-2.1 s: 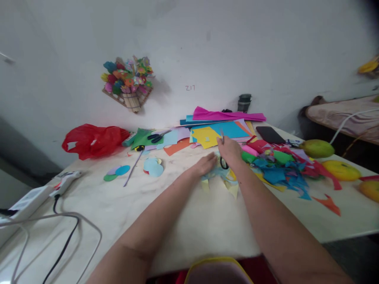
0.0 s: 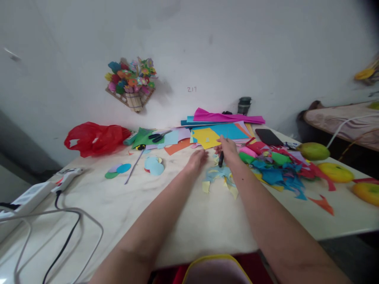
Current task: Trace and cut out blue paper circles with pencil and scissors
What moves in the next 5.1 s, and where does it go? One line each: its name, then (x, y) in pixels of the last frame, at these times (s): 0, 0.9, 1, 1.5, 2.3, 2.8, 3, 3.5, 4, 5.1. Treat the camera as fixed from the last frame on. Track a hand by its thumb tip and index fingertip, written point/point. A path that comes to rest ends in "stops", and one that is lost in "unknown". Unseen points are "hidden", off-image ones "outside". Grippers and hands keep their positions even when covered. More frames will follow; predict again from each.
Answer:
black-handled scissors: (221, 157) (184, 146) (184, 146) (200, 145) (201, 147) (195, 146) (203, 148) (224, 152) (217, 146) (201, 148)
pale blue and yellow paper scraps: (221, 176) (224, 163) (224, 165) (243, 162) (240, 158) (248, 165) stops
small pink paper piece: (248, 151) (248, 151) (248, 151) (248, 151) (248, 151) (248, 151) (248, 151) (248, 151) (248, 151) (243, 140)
right hand: (221, 135)/(218, 141) (199, 152)/(199, 150) (195, 163)/(195, 158) (213, 163)/(211, 156) (208, 157)/(207, 150) (231, 153)/(230, 154) (252, 146)/(254, 142) (250, 153)/(249, 148) (251, 148)/(245, 143) (238, 138)/(243, 140)

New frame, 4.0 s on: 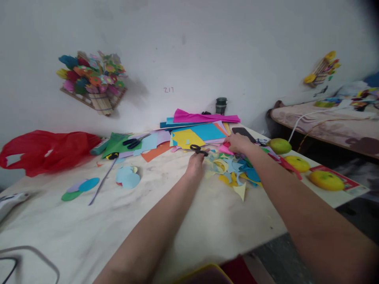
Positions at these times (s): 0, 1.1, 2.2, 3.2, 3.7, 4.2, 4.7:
black-handled scissors: (196, 149) (181, 152) (186, 149) (187, 151) (185, 150) stops
small pink paper piece: (224, 148) (220, 141) (202, 138) (202, 138) (202, 138) (202, 138) (192, 137)
small pale yellow paper piece: hidden hidden hidden (237, 138) (223, 118) (198, 132) (185, 134)
left hand: (205, 155)/(208, 151) (190, 156)/(191, 154) (195, 153)/(196, 152) stops
right hand: (229, 147)/(223, 143) (216, 138)/(221, 140) unknown

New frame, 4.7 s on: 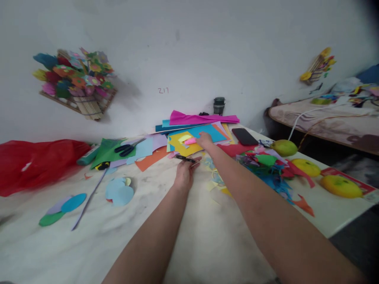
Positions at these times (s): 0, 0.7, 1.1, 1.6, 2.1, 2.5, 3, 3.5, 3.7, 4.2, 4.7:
black-handled scissors: (181, 158) (187, 158) (188, 158) (189, 158) (193, 158) (192, 158) (185, 156) (176, 159) (171, 160) stops
small bright yellow paper piece: hidden hidden hidden hidden hidden hidden (255, 127) (197, 145) (185, 138) (183, 137) (183, 137)
left hand: (193, 159)/(194, 160) (199, 160)/(200, 162) (199, 159)/(201, 162) (201, 160)/(202, 162) (204, 162)/(206, 162) (203, 161)/(205, 163) (197, 160)/(197, 160) (185, 158)/(185, 158) (180, 158)/(181, 158) stops
right hand: (196, 139)/(198, 136) (250, 157)/(251, 153) (249, 154)/(245, 152) (247, 147)/(243, 144) (271, 158)/(269, 157) (273, 160)/(268, 159) (249, 136)/(254, 130) (192, 139)/(194, 142) (183, 140)/(186, 137) (189, 148)/(187, 147) (187, 146)/(186, 145)

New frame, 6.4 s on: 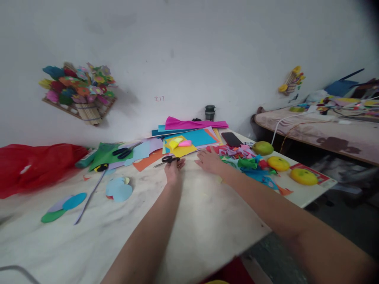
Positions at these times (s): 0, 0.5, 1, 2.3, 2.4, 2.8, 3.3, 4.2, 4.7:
black-handled scissors: (167, 159) (172, 161) hidden (176, 158) (182, 155) (192, 156) (195, 160) stops
pale blue and yellow paper scraps: (231, 164) (230, 173) stops
light blue paper circle: (120, 190) (120, 190) (120, 190) (120, 190) (120, 190) (128, 191) (130, 190) (140, 191) (148, 185)
stack of red and multicolored paper circles: (110, 196) (110, 196) (110, 196) hidden hidden hidden hidden (137, 199) (146, 193)
right hand: (197, 161)/(198, 156) (187, 181)/(188, 172) (170, 162)/(167, 162) (173, 157)/(176, 153) (181, 154)/(184, 150) (192, 158)/(197, 155) (196, 162)/(199, 156) (147, 194)/(153, 177) (145, 191)/(149, 178)

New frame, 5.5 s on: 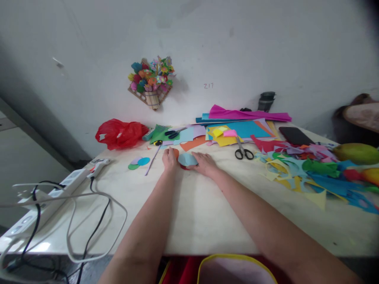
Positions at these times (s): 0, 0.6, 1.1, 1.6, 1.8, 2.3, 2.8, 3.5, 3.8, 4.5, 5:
light blue paper circle: (188, 159) (189, 158) (191, 157) (191, 157) (190, 157) (189, 158) (191, 160) (201, 149) (201, 150) (208, 162) (207, 166)
orange paper circle: (175, 154) (182, 152) (183, 158) (183, 159) (182, 158) (181, 156) (184, 156) (187, 155) (186, 155) stops
left hand: (171, 148)/(175, 150) (186, 148)/(184, 152) (184, 156)/(177, 152) (182, 155)/(178, 155) (179, 153)/(177, 154) (177, 152)/(177, 150) (196, 171)/(190, 148) (190, 156)/(186, 150) (184, 156)/(176, 150) (179, 154)/(179, 151) (197, 154)/(195, 152)
right hand: (188, 167)/(191, 153) (190, 162)/(190, 153) (189, 166)/(192, 153) (191, 161)/(191, 153) (193, 161)/(189, 156) (196, 160)/(193, 161) (197, 157)/(196, 159) (209, 150)/(206, 150) (208, 149)/(206, 148) (206, 155)/(204, 151) (204, 158)/(202, 156)

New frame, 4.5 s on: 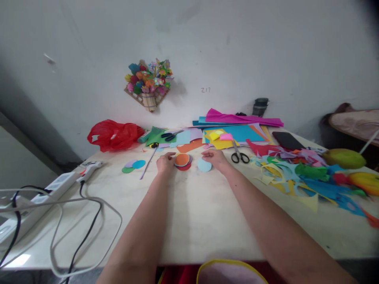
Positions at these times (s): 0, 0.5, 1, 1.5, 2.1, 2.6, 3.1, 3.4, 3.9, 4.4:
dark pencil: hidden hidden hidden hidden hidden hidden (215, 147) (219, 147) (214, 155) (215, 156)
left hand: (176, 157)/(175, 154) (194, 158)/(192, 155) (204, 171)/(201, 165) (207, 173)/(202, 164) (207, 176)/(201, 163) (203, 170)/(201, 164) (204, 171)/(198, 164) (204, 170)/(197, 164) (204, 170)/(198, 164) (201, 161)/(197, 161)
right hand: (203, 158)/(201, 155) (201, 161)/(199, 159) (217, 156)/(216, 155) (221, 153)/(221, 148) (225, 148)/(223, 147) (221, 144)/(216, 136) (214, 148)/(217, 143) (212, 146)/(212, 151) (205, 155)/(204, 155) (205, 156)/(203, 152)

